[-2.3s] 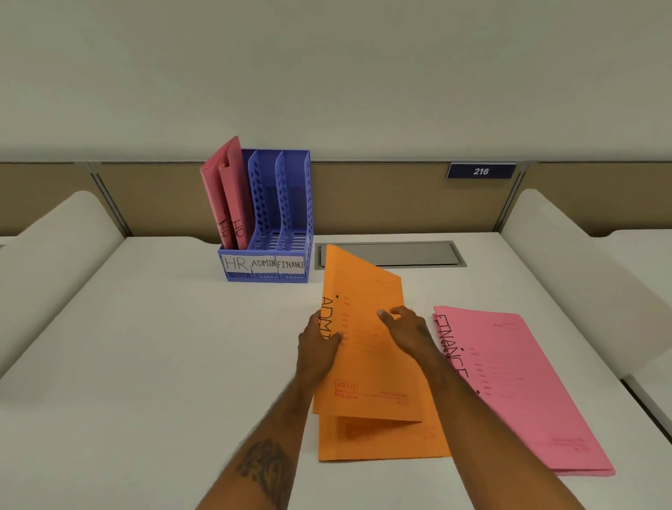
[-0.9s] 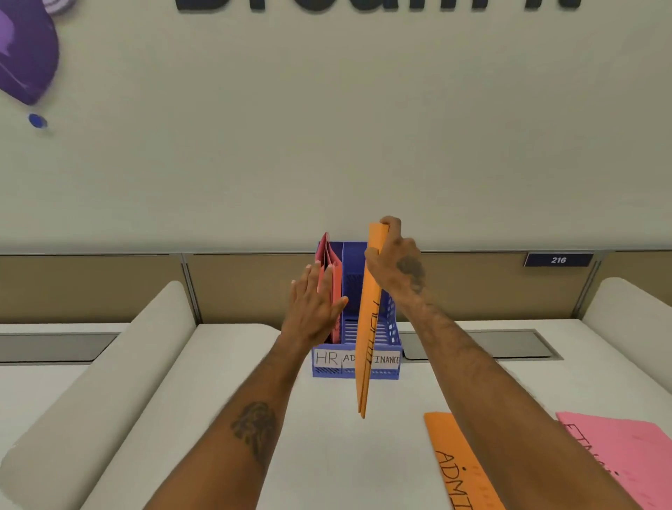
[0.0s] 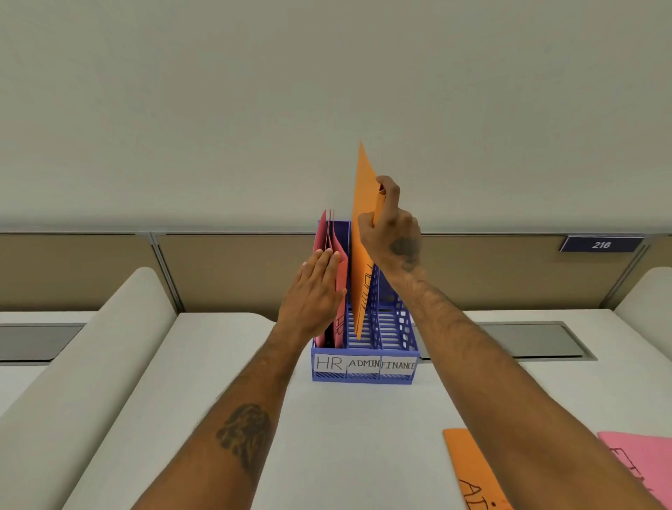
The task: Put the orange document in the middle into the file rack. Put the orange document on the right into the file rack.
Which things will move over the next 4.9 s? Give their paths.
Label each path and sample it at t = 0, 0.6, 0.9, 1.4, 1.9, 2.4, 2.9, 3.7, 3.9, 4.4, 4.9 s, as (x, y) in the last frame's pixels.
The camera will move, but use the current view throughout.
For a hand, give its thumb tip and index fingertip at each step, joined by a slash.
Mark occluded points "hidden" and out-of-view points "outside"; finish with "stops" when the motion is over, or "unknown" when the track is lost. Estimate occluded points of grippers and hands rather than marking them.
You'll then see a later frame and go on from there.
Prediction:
orange ADMIN folder: (362, 247) (356, 279) (352, 280) (361, 280) (355, 279) stops
orange ADMIN folder: (472, 475) (472, 475) (472, 475) (472, 475) (472, 475) (472, 475) (472, 475) (472, 475) (472, 475) outside (503, 434)
left hand: (343, 285)/(334, 250) (334, 290)/(328, 255) (335, 290)/(329, 254) (330, 316)/(318, 269) (344, 372)/(328, 317) (400, 429)/(379, 368) outside/(485, 457) outside outside outside (562, 495)/(527, 459)
right hand: (372, 212)/(381, 182) (354, 261)/(363, 241) (349, 263)/(361, 249) (346, 286)/(372, 254) (373, 362)/(397, 311) (452, 435)/(460, 368) outside/(575, 462) outside outside outside (541, 405)/(562, 359)

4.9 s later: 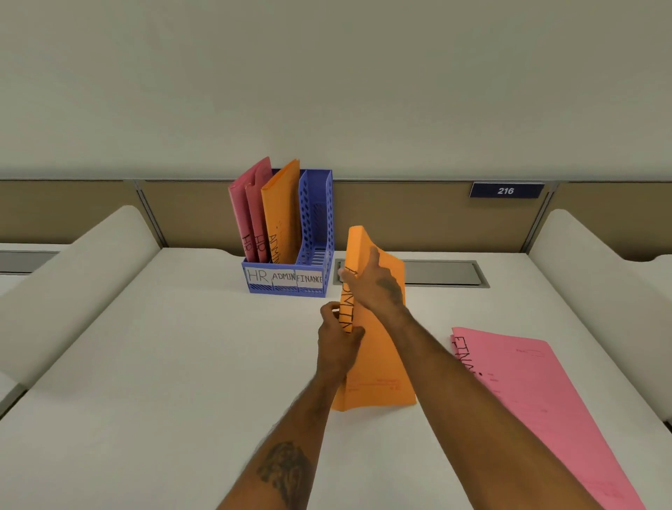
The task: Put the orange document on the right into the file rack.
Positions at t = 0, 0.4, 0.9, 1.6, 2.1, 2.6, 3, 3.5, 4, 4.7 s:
orange ADMIN folder: (374, 324) (332, 276) (295, 249) (276, 218) (266, 190) (273, 191) (276, 197) (283, 210) stops
left hand: (358, 330)/(342, 309) (336, 305)/(316, 283) (266, 252)/(263, 231) (268, 219)/(269, 177) (254, 218)/(248, 180) (250, 223)/(248, 181) (251, 221)/(248, 181) (254, 223)/(251, 183) (249, 220)/(250, 180) (234, 245)/(227, 203)
right hand: (342, 268)/(375, 246) (320, 225)/(356, 181) (276, 180)/(307, 131) (257, 151)/(283, 108) (251, 124)/(277, 86) (254, 146)/(267, 124) (259, 154)/(272, 135) (264, 181)/(281, 169) (259, 187)/(288, 180) (255, 223)/(286, 202)

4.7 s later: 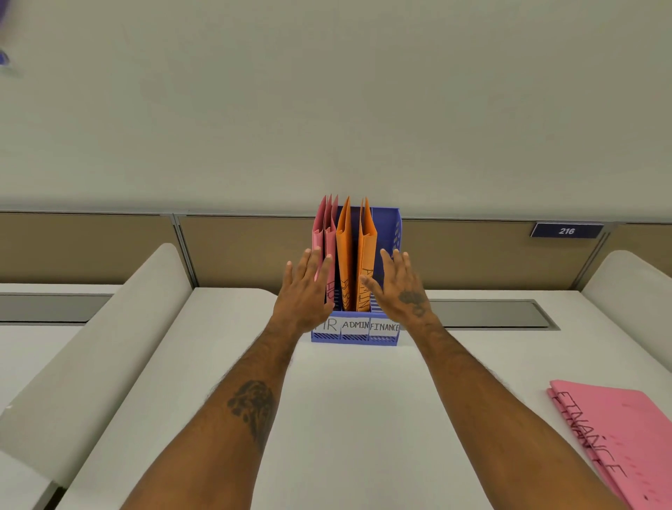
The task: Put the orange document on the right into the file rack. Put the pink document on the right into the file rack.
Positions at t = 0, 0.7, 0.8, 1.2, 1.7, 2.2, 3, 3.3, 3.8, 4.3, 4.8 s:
pink FINANCE folder: (622, 442) (622, 442) (622, 442) (622, 442) (622, 442) (622, 442) (622, 442) (573, 477) (580, 447) (510, 372) (435, 344)
left hand: (335, 300)/(327, 253) (358, 364)/(340, 319) (366, 379)/(346, 334) (413, 433)/(382, 382) (496, 455)/(448, 391) (590, 441)/(538, 399) (645, 462)/(592, 433) (653, 486)/(588, 451) outside/(624, 413) (588, 394)/(565, 374) (474, 394)/(461, 383)
right hand: (364, 277)/(387, 250) (394, 374)/(408, 334) (404, 388)/(417, 345) (458, 436)/(456, 384) (530, 454)/(529, 407) (643, 456)/(634, 419) outside outside outside (630, 344)/(614, 338) (467, 293)/(486, 270)

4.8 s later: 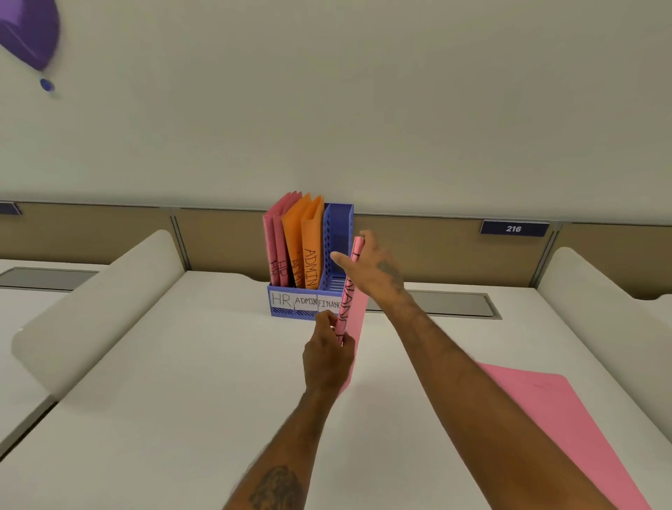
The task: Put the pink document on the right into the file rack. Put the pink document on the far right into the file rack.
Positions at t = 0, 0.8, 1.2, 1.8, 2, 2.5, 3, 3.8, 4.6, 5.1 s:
pink FINANCE folder: (353, 310) (334, 250) (328, 216) (323, 224) (323, 233) (327, 245) stops
left hand: (349, 334)/(335, 323) (302, 253)/(287, 232) (305, 224)/(301, 201) (300, 238)/(303, 211) (296, 236)/(301, 210) (296, 235)/(303, 210) (287, 234)/(293, 209) (311, 299)/(306, 266) (476, 384)/(458, 339) (509, 401)/(489, 358)
right hand: (330, 249)/(360, 237) (329, 176)/(342, 162) (328, 169)/(338, 151) (312, 196)/(322, 182) (310, 209)/(320, 197) (315, 225)/(323, 214) (309, 227)/(328, 214) (337, 303)/(361, 287) (519, 393)/(538, 362) (564, 404)/(580, 386)

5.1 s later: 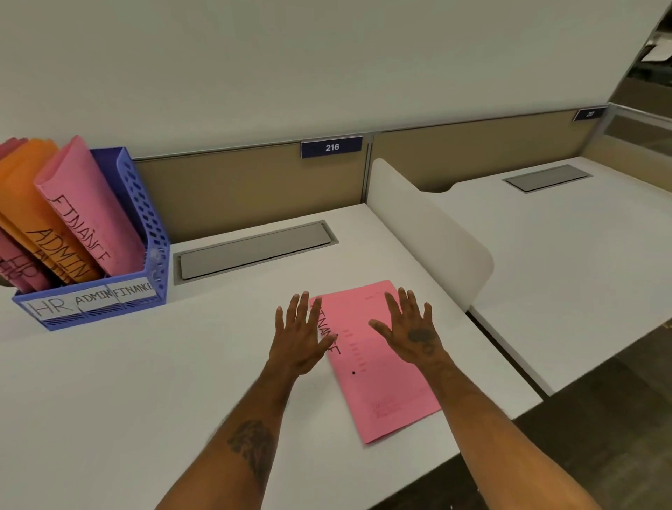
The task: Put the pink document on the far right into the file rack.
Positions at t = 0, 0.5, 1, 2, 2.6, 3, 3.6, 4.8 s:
pink FINANCE folder: (376, 355) (376, 355) (382, 355) (268, 348) (37, 330) (22, 304) outside (32, 179)
left hand: (334, 332)/(314, 295) (352, 355)/(329, 327) (359, 360)/(330, 362) (248, 359)/(227, 351) (76, 395)/(44, 371) (55, 340)/(35, 298) outside (20, 221)/outside
right hand: (376, 319)/(391, 292) (389, 343)/(404, 321) (399, 340)/(416, 332) (273, 321)/(293, 301) outside/(19, 214) outside outside (22, 141)/(42, 141)

